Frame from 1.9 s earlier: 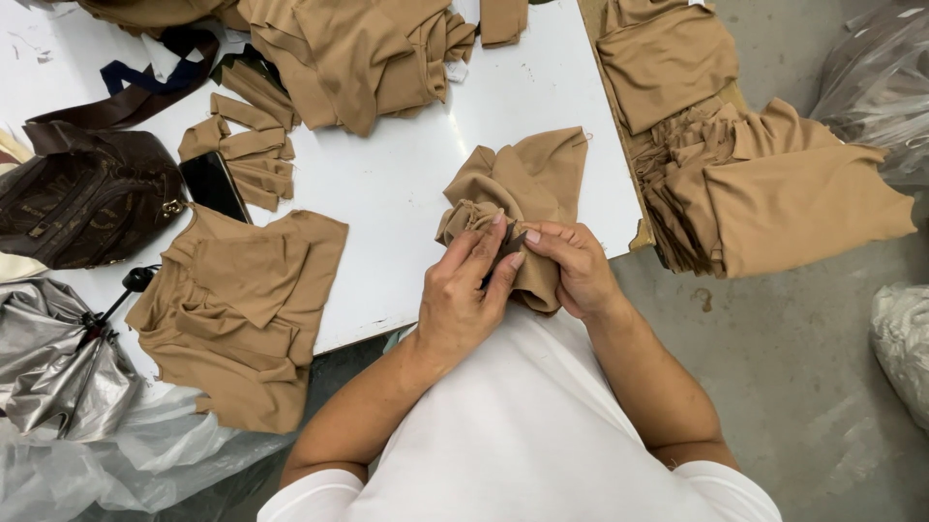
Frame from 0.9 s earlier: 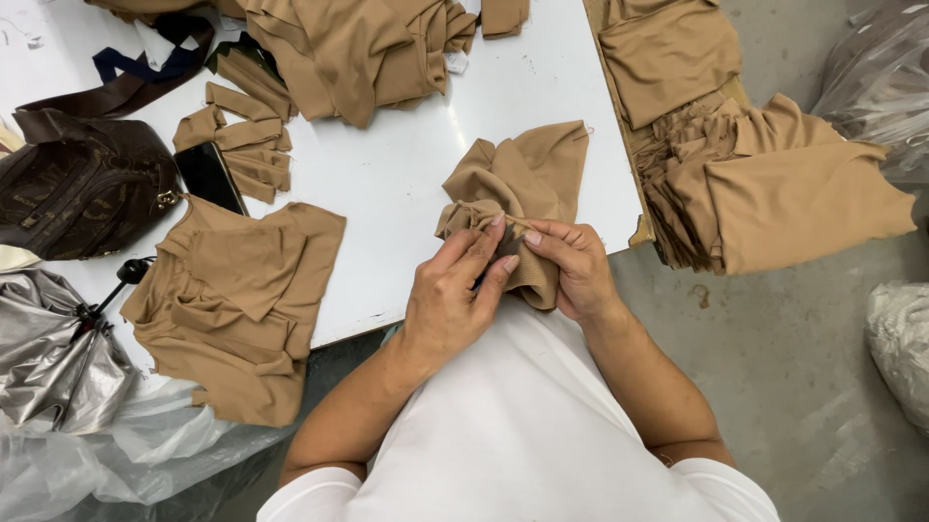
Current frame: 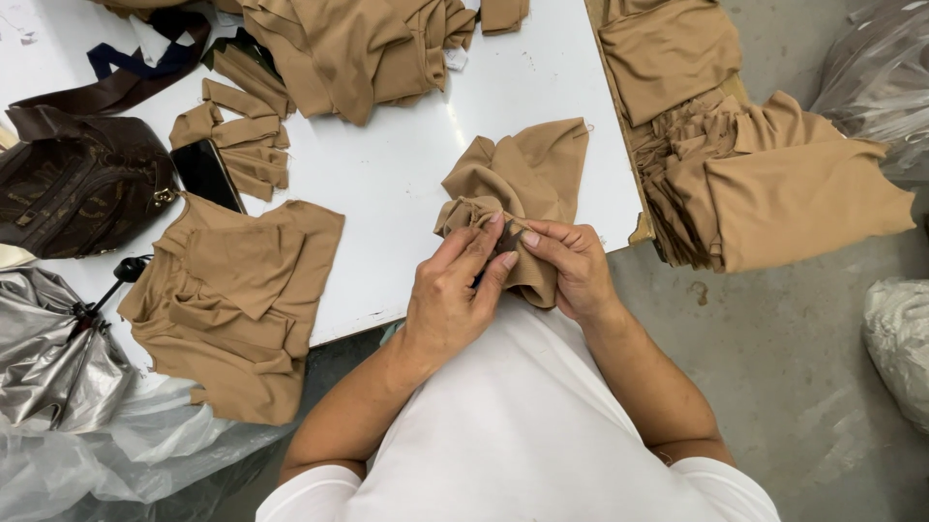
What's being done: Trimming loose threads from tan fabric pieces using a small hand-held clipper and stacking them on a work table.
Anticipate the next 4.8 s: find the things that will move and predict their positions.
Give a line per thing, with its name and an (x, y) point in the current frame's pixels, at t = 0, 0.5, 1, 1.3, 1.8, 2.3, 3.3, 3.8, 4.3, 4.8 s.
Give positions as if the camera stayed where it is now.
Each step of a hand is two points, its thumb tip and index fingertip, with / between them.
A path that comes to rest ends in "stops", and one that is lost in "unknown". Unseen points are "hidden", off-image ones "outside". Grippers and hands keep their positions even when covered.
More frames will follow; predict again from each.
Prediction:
tan fabric garment piece: (520, 196) (519, 196) (521, 194) (523, 198) (521, 197) (519, 202) (519, 212) (519, 212) (519, 227) (521, 224)
small blue thread clipper: (488, 265) (487, 265) (477, 276) (474, 266) (479, 246) (467, 245) (466, 271) (324, 230) (457, 207) (482, 191)
left hand: (509, 255)/(501, 214) (509, 254)/(499, 213) (498, 264)/(489, 221) (498, 259)/(494, 214) (497, 239)/(501, 206) (496, 241)/(507, 225) (498, 266)/(509, 268) (335, 192)/(351, 231) (492, 197)/(497, 186) (523, 206)/(508, 205)
right hand: (526, 235)/(510, 221) (523, 241)/(508, 229) (514, 243)/(511, 233) (518, 241)/(518, 224) (534, 223)/(532, 223) (503, 244)/(499, 240) (498, 271)/(495, 268) (551, 197)/(550, 197) (536, 190)/(522, 200) (505, 212)/(503, 218)

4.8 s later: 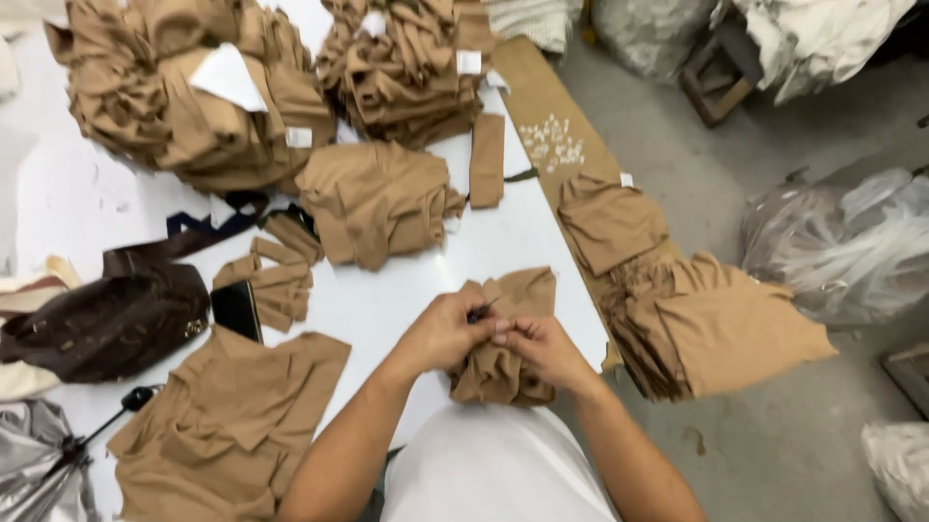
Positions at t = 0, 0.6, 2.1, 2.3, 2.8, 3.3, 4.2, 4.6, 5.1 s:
tan fabric garment piece: (505, 341) (506, 333) (502, 341) (498, 343) (470, 341) (470, 341) (486, 347) stops
small blue thread clipper: (475, 315) hidden (455, 329) (478, 334) (426, 286) hidden hidden (422, 306) (425, 329)
left hand: (506, 325)/(494, 326) (482, 318)/(471, 339) (486, 323)/(475, 323) (501, 330)/(493, 325) (437, 285)/(438, 286) (474, 360)/(487, 366) (448, 320)/(453, 319) (434, 302)/(439, 317) (447, 334)/(449, 337)
right hand: (493, 334)/(491, 339) (476, 359)/(475, 335) (509, 307)/(507, 301) (495, 312)/(495, 306) (504, 242)/(501, 246) (538, 269)/(534, 273) (535, 247)/(517, 275) (486, 301)/(497, 317) (477, 316)/(483, 318)

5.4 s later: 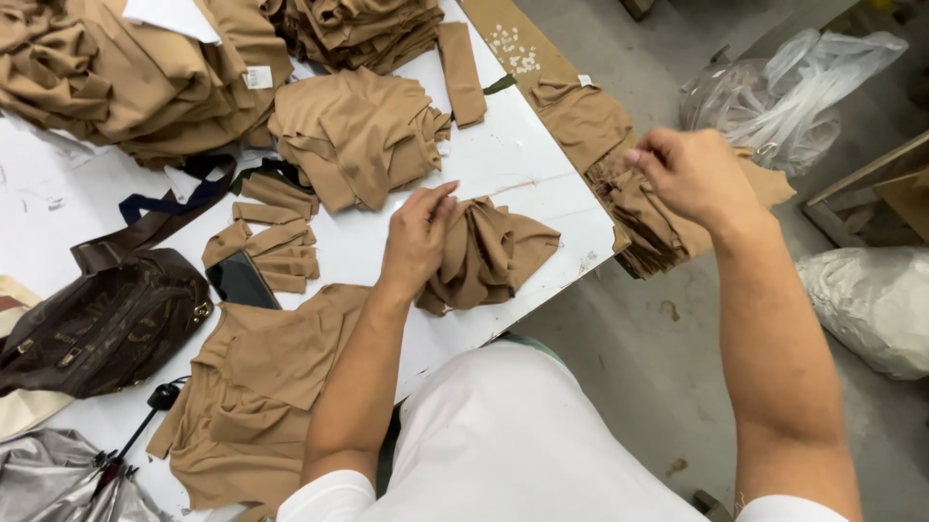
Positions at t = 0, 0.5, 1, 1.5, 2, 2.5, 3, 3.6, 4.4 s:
tan fabric garment piece: (485, 254) (452, 252) (452, 252) (452, 252) (452, 252) (452, 252) (452, 252) (452, 252) (466, 258)
left hand: (450, 197)/(457, 183) (587, 269)/(593, 264) (545, 282)/(549, 285) (522, 272)/(533, 263) (540, 220)/(546, 209) (529, 196)/(534, 186) (550, 219)/(572, 204) (589, 212)/(593, 208) (529, 228)/(531, 224)
right hand: (631, 165)/(635, 163) (790, 81)/(731, 98) (828, 185)/(769, 219) (716, 213)/(686, 245) (622, 239)/(614, 268) (554, 233)/(548, 266) (520, 249)/(513, 239) (543, 232)/(525, 255) (589, 173)/(583, 202)

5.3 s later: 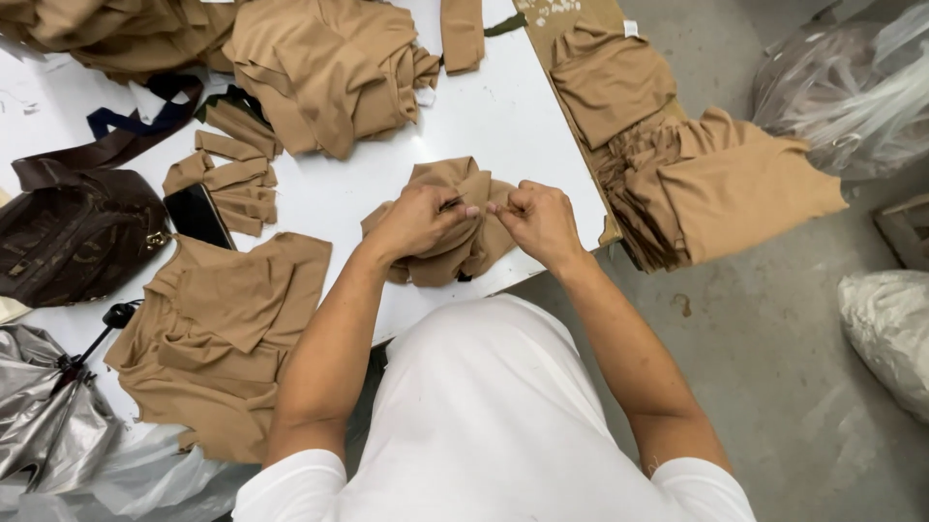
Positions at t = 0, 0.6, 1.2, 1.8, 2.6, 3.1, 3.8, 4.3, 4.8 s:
tan fabric garment piece: (444, 225) (452, 219) (452, 225) (457, 219) (458, 229) (454, 223) (491, 227) (476, 266) (436, 262)
small blue thread clipper: hidden hidden (409, 193) (405, 199) (366, 178) (336, 213) stops
small tan fabric strip: hidden hidden hidden hidden hidden hidden hidden (685, 318) (608, 298)
left hand: (473, 212)/(456, 222) (412, 203)/(404, 211) (430, 203)/(423, 204) (429, 208)/(445, 184) (389, 182)/(371, 171) (445, 213)/(444, 195) (532, 275)/(514, 266) (521, 393)/(513, 378) (514, 333)/(481, 332)
right hand: (494, 210)/(519, 226) (616, 249)/(621, 265) (605, 286)/(597, 272) (461, 235)/(464, 202) (523, 248)/(520, 218) (483, 244)/(485, 224) (513, 298)/(531, 299) (596, 349)/(616, 355) unknown

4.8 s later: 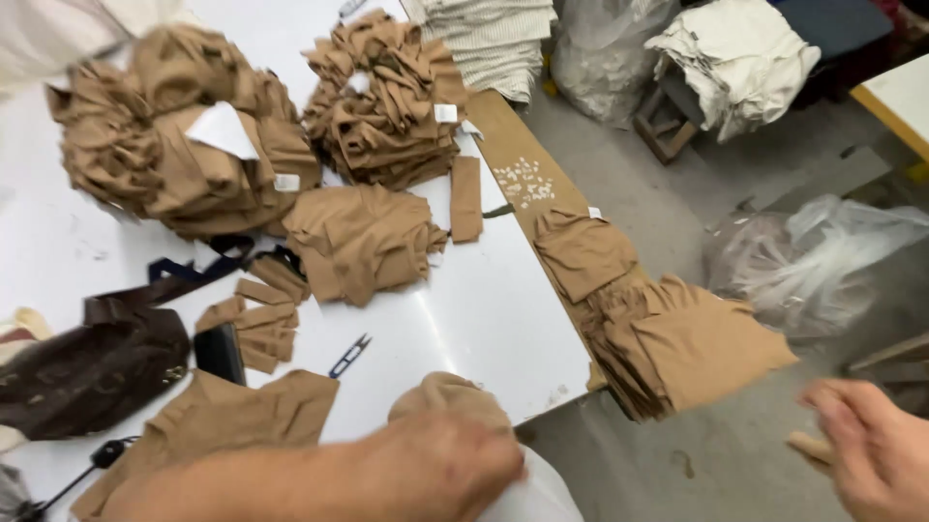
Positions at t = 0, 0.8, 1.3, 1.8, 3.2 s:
tan fabric garment piece: (447, 413) (460, 349) stops
small tan fabric strip: (600, 443) (505, 417) (424, 448) (420, 420) (215, 449)
left hand: (523, 465)/(497, 465) (484, 413)/(489, 401) (391, 449)/(397, 438) (365, 422)/(379, 414) (219, 479)/(210, 471)

